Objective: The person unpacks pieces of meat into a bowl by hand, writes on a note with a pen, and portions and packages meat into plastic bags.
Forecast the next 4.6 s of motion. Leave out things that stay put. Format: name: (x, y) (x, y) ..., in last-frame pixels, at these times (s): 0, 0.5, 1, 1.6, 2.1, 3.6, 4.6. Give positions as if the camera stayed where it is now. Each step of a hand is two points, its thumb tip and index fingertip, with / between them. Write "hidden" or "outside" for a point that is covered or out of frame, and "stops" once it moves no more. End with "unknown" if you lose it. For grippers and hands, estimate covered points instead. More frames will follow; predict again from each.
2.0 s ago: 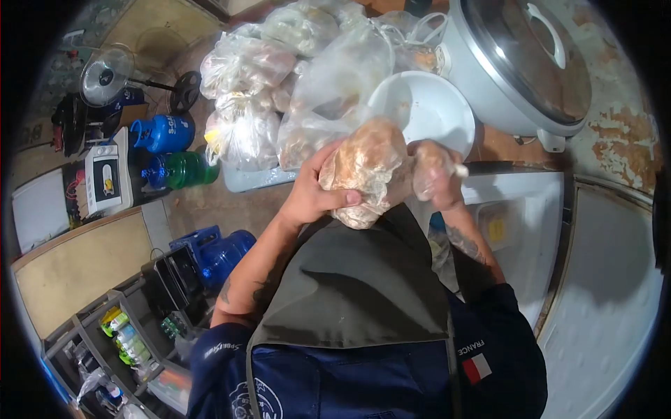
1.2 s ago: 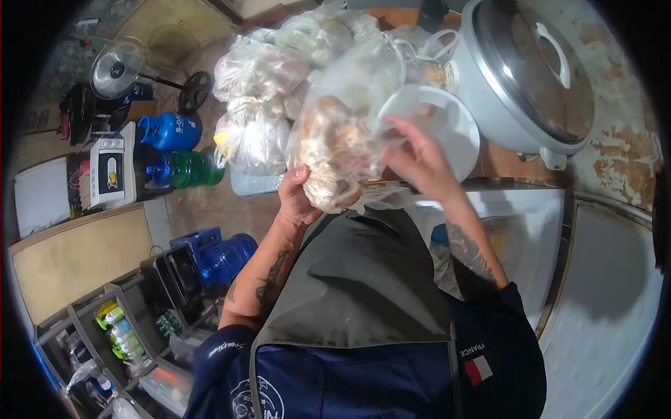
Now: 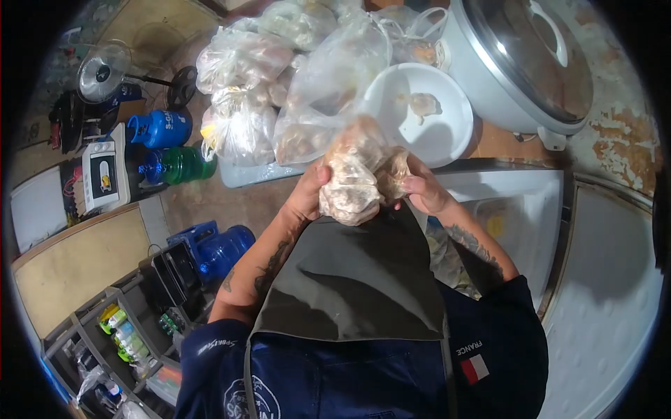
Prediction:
small brown wrapped meat piece: (393, 176) (424, 126) (404, 110) stops
long wrapped meat piece: (349, 199) (298, 172) (326, 162) (334, 217) (331, 192) (399, 93) (399, 93)
flat orange-brown wrapped meat piece: (362, 141) (299, 111) (376, 132) (377, 208) (401, 190) (462, 141) (406, 207)
round wrapped meat chunk: hidden hidden hidden hidden (410, 163) (481, 134) (352, 188)
left hand: (327, 172)/(356, 155) (267, 140)/(337, 134) (299, 131)/(343, 134) (336, 225)/(349, 190) (309, 191)/(338, 171) (362, 71)/(363, 81) (336, 161)/(371, 168)
right hand: (403, 182)/(380, 158) (414, 133)/(434, 107) (351, 153)/(374, 120) (382, 228)/(368, 193) (417, 210)/(396, 173) (463, 164)/(469, 145) (416, 226)/(408, 189)

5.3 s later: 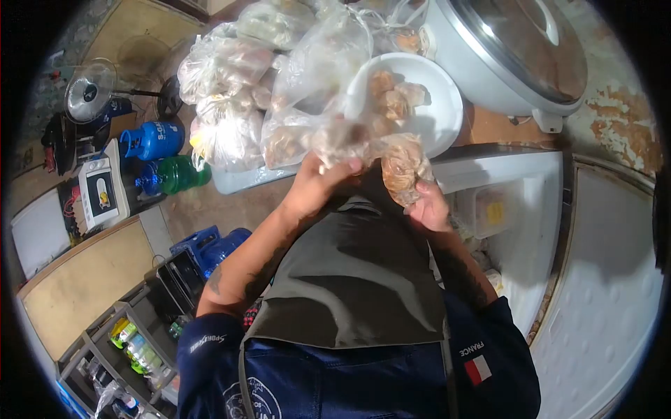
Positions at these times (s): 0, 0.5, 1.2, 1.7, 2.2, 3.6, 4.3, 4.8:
flat orange-brown wrapped meat piece: (404, 170) (410, 160) (405, 146) (389, 188) (417, 186) (421, 76) stops
round wrapped meat chunk: (342, 142) (352, 120) (355, 125) (315, 135) (300, 138) (391, 159) (390, 164) (367, 118)
left hand: (357, 156)/(347, 126) (368, 132)/(345, 105) (358, 122)/(364, 122) (305, 127)/(320, 127) (274, 131)/(298, 125) (399, 180)/(398, 130) (390, 187)/(395, 132) (383, 139)/(363, 100)
right hand: (421, 182)/(403, 154) (424, 181)/(416, 147) (419, 160)/(416, 137) (396, 204)/(391, 175) (432, 192)/(428, 174) (399, 182)/(426, 133) (376, 186)/(420, 127) (462, 145)/(461, 119)

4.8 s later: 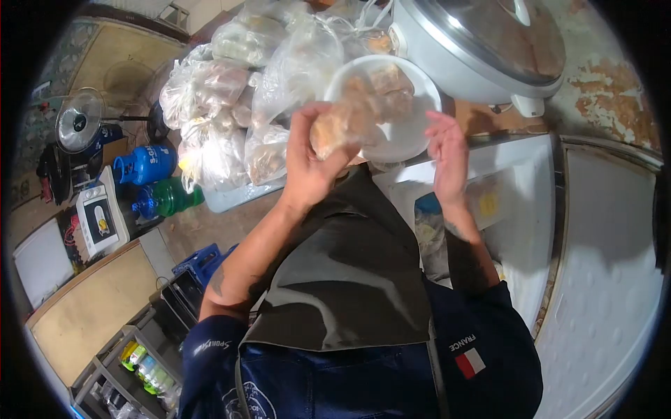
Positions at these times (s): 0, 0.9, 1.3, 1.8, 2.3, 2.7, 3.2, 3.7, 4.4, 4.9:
large translucent plastic bag: (288, 96) (280, 118) (268, 114) (294, 104) (289, 98) (292, 99) (279, 104) (287, 103) (314, 81) (309, 78)
long wrapped meat piece: (354, 88) (354, 88) (354, 88) (354, 88) (354, 88) (361, 89) (363, 99) (276, 119) hidden hidden
round wrapped meat chunk: (338, 128) (303, 113) (293, 109) (293, 109) (293, 109) (293, 109) (293, 109) hidden hidden hidden
left hand: (353, 147)/(330, 111) (271, 108)/(272, 112) (377, 140)/(373, 106) (376, 122)/(383, 95) (375, 143)/(382, 108) (379, 122)/(379, 98) (378, 133)/(381, 121) (280, 90)/(293, 84) (410, 114)/(420, 104) (394, 123)/(410, 104)
right hand: (434, 142)/(433, 115) (291, 60)/(294, 54) (296, 64)/(312, 63) (310, 55)/(314, 46) (318, 45)/(326, 43) (313, 53)/(319, 46) (303, 70)/(310, 60) (307, 66)/(300, 76) (333, 39)/(343, 48) (326, 35)/(326, 47)

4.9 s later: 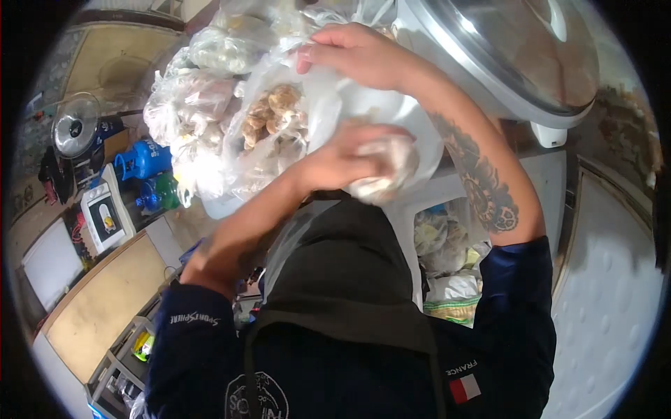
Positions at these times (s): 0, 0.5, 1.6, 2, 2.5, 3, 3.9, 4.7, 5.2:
large translucent plastic bag: (281, 126) (263, 146) (205, 232) (241, 189) (210, 218) (204, 221) (236, 207) (257, 170) (265, 179)
crumpled yellow paper: hidden hidden hidden hidden (219, 236) (241, 188) (241, 202) hidden hidden
left hand: (387, 173)/(409, 141) (357, 200)/(368, 188) (172, 271)/(146, 273) (164, 251)/(162, 263) (177, 260)/(152, 235) (174, 274)/(155, 246) (174, 138)/(184, 121) (243, 186)/(258, 199) (238, 177)/(247, 179)
right hand: (303, 56)/(306, 68) (254, 83)/(256, 96) (209, 146)/(202, 165) (319, 81)/(322, 79) (204, 230)/(188, 216) (247, 201)/(236, 173) (256, 269)/(238, 263) (240, 188)/(226, 168) (259, 170)/(240, 161)

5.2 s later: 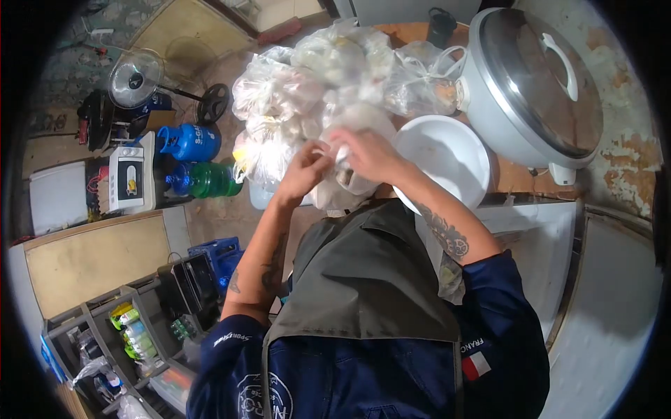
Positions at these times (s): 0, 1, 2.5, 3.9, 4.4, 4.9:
large translucent plastic bag: (351, 162) (341, 148) (337, 160) (339, 164) (346, 177) (348, 187)
left hand: (330, 152)/(335, 158) (342, 165)/(339, 152) (313, 148)/(329, 156) (310, 169)/(313, 169) (342, 163)/(351, 147) (358, 155)/(348, 151)
right hand: (349, 154)/(336, 140) (367, 137)/(350, 144) (332, 148)/(328, 139) (345, 152)/(347, 149) (237, 379)/(222, 332) outside

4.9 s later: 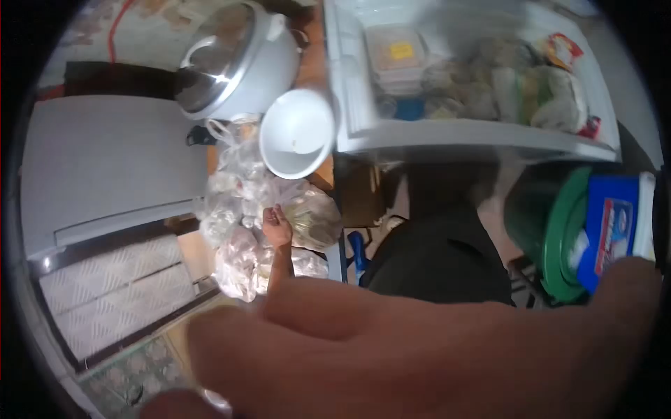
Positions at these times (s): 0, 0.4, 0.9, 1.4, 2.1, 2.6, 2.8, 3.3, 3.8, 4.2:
large translucent plastic bag: (309, 215) (363, 195) (494, 60) (476, 53) hidden hidden hidden hidden hidden hidden
left hand: (276, 204)/(277, 212) (302, 181)/(298, 177) (463, 34)/(464, 41) (457, 40)/(452, 42) unknown
right hand: (432, 417)/(350, 389) (563, 155)/(540, 152) (591, 182)/(588, 180) (523, 288)/(523, 289) unknown

